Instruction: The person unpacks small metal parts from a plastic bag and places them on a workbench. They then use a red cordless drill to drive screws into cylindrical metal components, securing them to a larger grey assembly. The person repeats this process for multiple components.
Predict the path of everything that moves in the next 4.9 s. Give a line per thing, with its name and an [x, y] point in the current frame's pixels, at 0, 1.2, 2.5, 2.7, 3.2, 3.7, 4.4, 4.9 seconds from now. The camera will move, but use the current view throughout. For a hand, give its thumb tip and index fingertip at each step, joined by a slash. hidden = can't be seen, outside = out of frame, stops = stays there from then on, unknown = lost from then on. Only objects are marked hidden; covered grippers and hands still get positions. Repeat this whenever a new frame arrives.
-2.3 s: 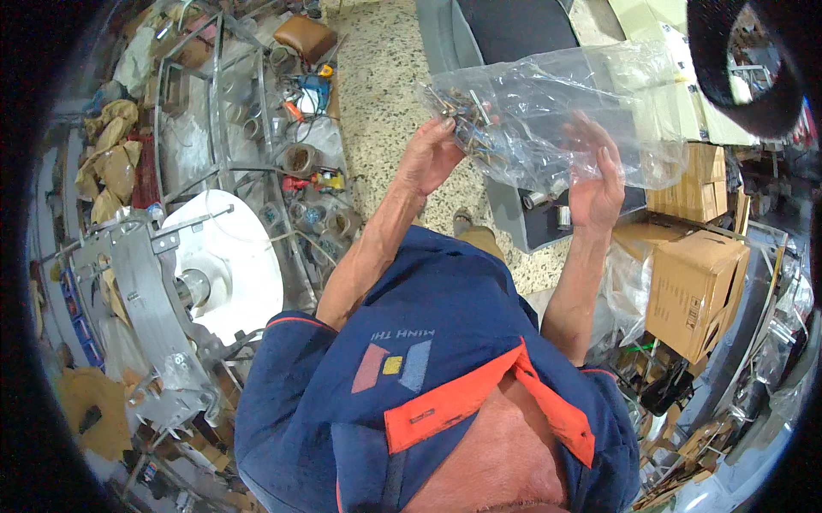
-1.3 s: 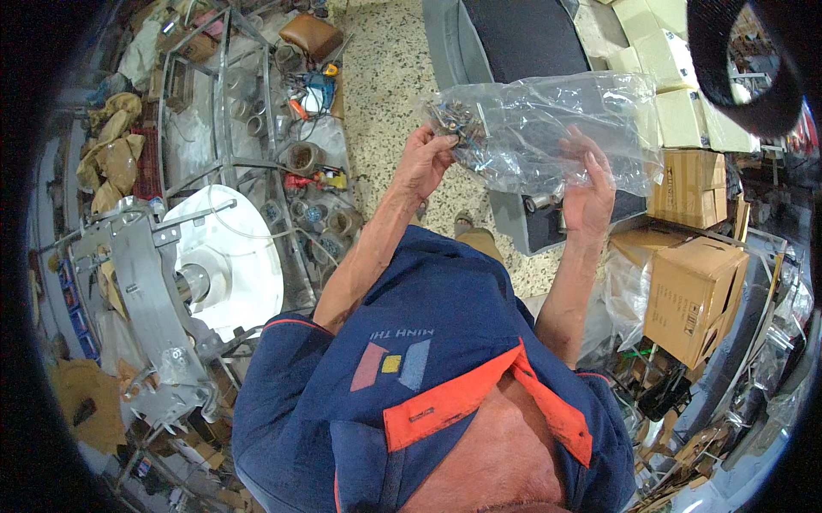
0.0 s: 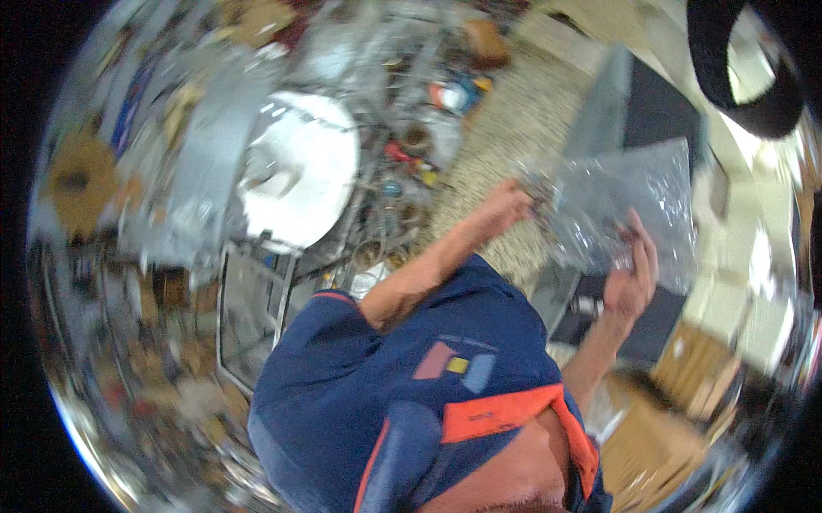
clear plastic bag of metal parts: [610, 212] [171, 149] hidden hidden hidden hidden hidden hidden
left hand: [528, 201]/[533, 182] [183, 179]/[177, 162] [456, 211]/[451, 218] [458, 216]/[453, 222] [446, 215]/[441, 220] [469, 237]/[461, 232] [477, 250]/[468, 244] [468, 252]/[457, 247]
right hand: [638, 243]/[635, 222] [518, 265]/[521, 251] [510, 323]/[505, 325] [505, 329]/[503, 332] [505, 330]/[502, 332] [545, 339]/[544, 346] [562, 325]/[543, 343] [568, 339]/[566, 357]

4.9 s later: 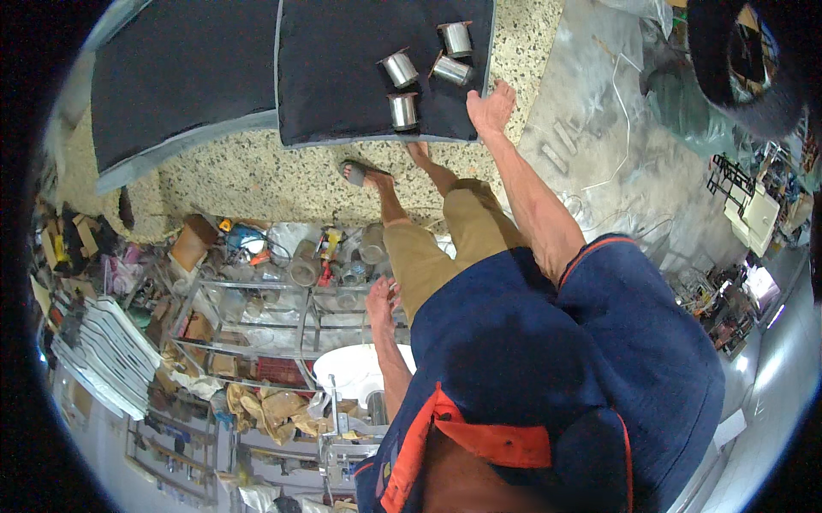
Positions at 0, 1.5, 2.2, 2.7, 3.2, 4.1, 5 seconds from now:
cylindrical metal leg with square plate: [451, 71] [465, 120] stops
cylindrical metal leg with square plate: [456, 38] [456, 38] outside outside outside outside hidden
left hand: [384, 281]/[384, 278] [386, 270]/[385, 265] [383, 274]/[383, 270] [386, 284]/[387, 281] [377, 267]/[376, 260] [387, 298]/[386, 291] [413, 301]/[410, 296]
right hand: [470, 89]/[500, 82] [462, 121]/[475, 93] outside outside [418, 124]/[408, 111] [419, 200]/[421, 194] [344, 199]/[346, 197]

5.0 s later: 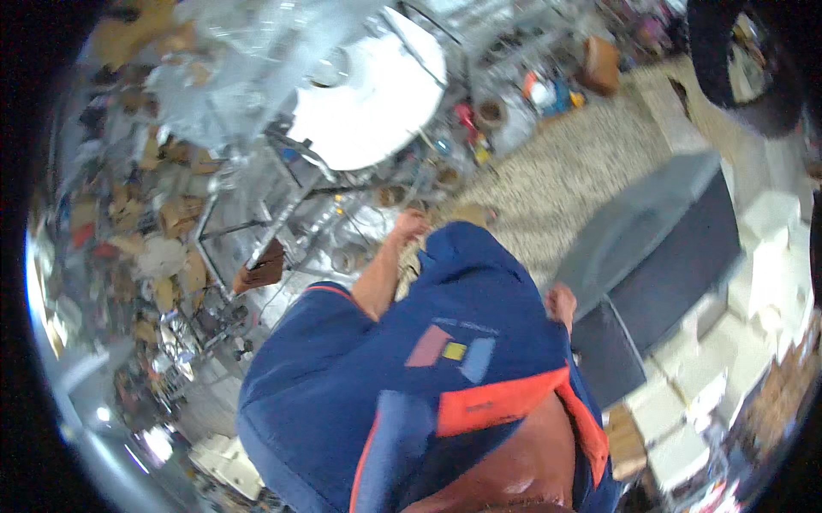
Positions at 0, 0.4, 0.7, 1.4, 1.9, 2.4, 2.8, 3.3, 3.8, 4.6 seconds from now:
clear plastic jar of screws: [388, 195] [388, 195] [388, 195] [388, 195] [388, 195] [388, 195] [388, 195] [388, 195] [386, 195] [352, 262]
left hand: [423, 223]/[425, 219] [439, 246]/[439, 247] [430, 247]/[431, 251] [383, 352]/[386, 350] [346, 320]/[348, 318] [330, 319]/[333, 319] [358, 287]/[359, 286] [410, 241]/[410, 240] [383, 218]/[381, 201] [343, 268]/[340, 269]
right hand: [556, 289]/[553, 287] [545, 304]/[547, 298] [542, 316]/[543, 306] [496, 339]/[498, 340] [449, 337]/[449, 332] [424, 345]/[441, 335] [435, 348]/[454, 351] [438, 348]/[455, 353] [438, 351]/[455, 354] [442, 336]/[460, 341]

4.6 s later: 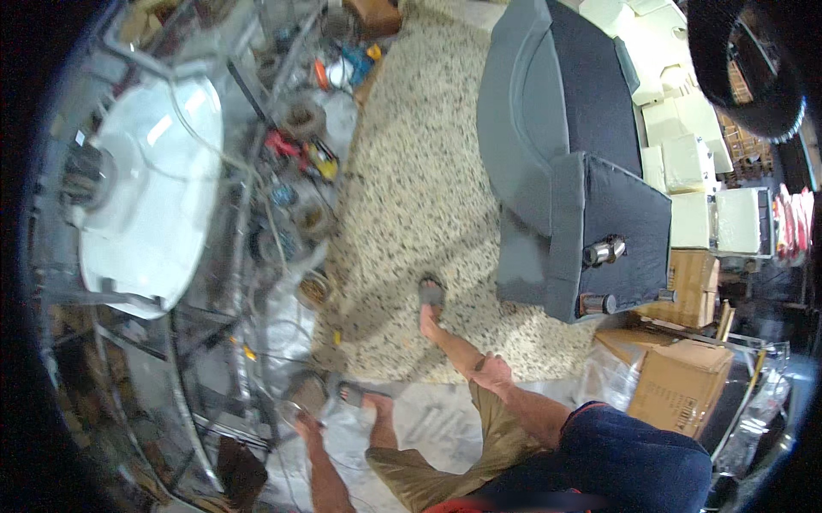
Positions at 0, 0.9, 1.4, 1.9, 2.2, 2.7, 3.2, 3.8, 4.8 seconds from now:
clear plastic jar of screws: [306, 395] [372, 469] [378, 473] hidden hidden hidden hidden hidden [643, 144]
red cordless drill: [284, 145] [284, 145] [284, 145] [284, 145] [284, 145] [280, 153] [283, 163] [332, 152] [629, 300]
left hand: [302, 409]/[303, 412] [380, 488]/[381, 488] [382, 469]/[384, 471] [342, 348]/[343, 358] [353, 236]/[351, 246] [360, 219]/[361, 227] [364, 221]/[364, 229] [334, 356]/[328, 363] [641, 146]/[631, 136]

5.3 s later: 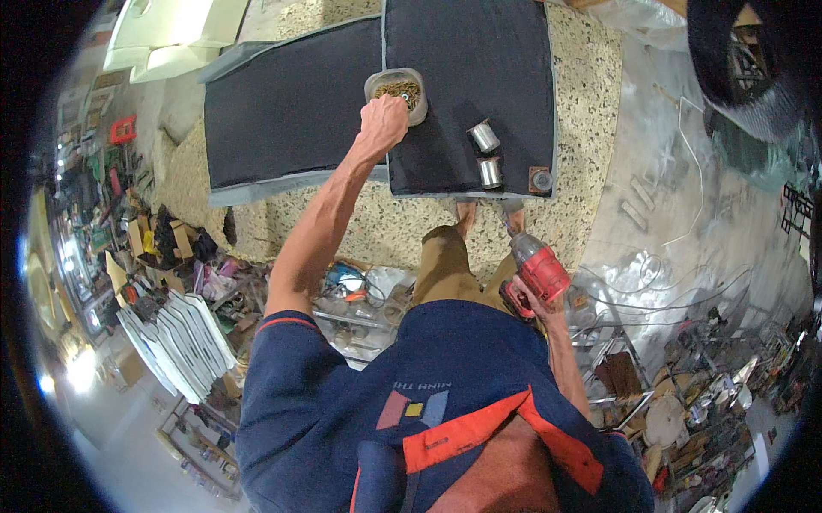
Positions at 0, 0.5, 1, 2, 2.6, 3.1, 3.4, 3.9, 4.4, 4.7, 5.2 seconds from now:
red cordless drill: [538, 269] [534, 270] [541, 267] [516, 285] [528, 272] [530, 269] [527, 271] [521, 275] [524, 284] [539, 276] [551, 266]
small brass screw: hidden hidden hidden hidden hidden [371, 88] [424, 134] [499, 209] [508, 211] [530, 209] [546, 212]
left hand: [400, 115]/[395, 117] [372, 120]/[369, 118] [376, 121]/[372, 107] [373, 89]/[372, 84] [366, 90]/[366, 84] [378, 89]/[379, 81] [477, 184]/[479, 177] [496, 201]/[497, 198] [519, 210]/[520, 205] [533, 192]/[527, 161] [540, 193]/[539, 170]
right hand: [515, 282]/[523, 267] [512, 280]/[521, 275] [518, 280]/[527, 272] [492, 299]/[508, 281] [518, 281]/[520, 268] [517, 276]/[523, 261] [506, 280]/[514, 259] [497, 285]/[508, 266] [499, 287]/[513, 274] [516, 277]/[528, 268] [530, 264]/[541, 260]

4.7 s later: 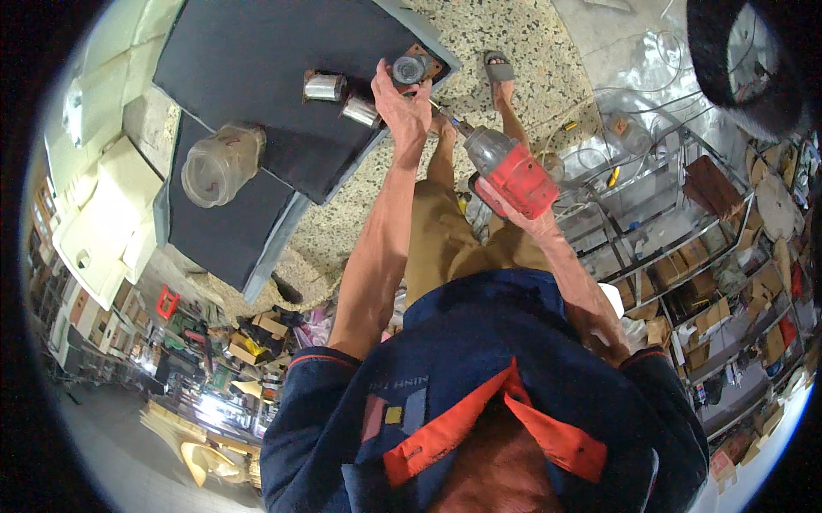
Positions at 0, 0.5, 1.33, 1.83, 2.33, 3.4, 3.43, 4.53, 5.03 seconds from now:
cylindrical metal leg with square plate: [410, 68] [419, 69] [422, 68] [428, 69] [428, 69] [433, 71] [432, 70] [437, 63] [437, 63]
red cordless drill: [511, 173] [519, 148] [496, 119] [479, 105] [482, 105] [480, 101] [480, 100] [549, 114] [563, 138]
small brass screw: [435, 106] [461, 91] [449, 72] hidden hidden hidden hidden hidden hidden
left hand: [430, 81]/[388, 61] [442, 73]/[413, 54] [444, 77]/[415, 54] [430, 87]/[413, 52] [431, 87]/[415, 53] [432, 84]/[416, 51] [432, 84]/[416, 52] [212, 169]/[216, 159] [236, 157]/[235, 149]
right hand: [485, 193]/[489, 173] [491, 165]/[502, 148] [473, 137]/[488, 115] [472, 121]/[485, 122] [475, 125]/[489, 125] [472, 118]/[486, 109] [472, 118]/[486, 109] [522, 120]/[522, 113] [532, 141]/[532, 132]

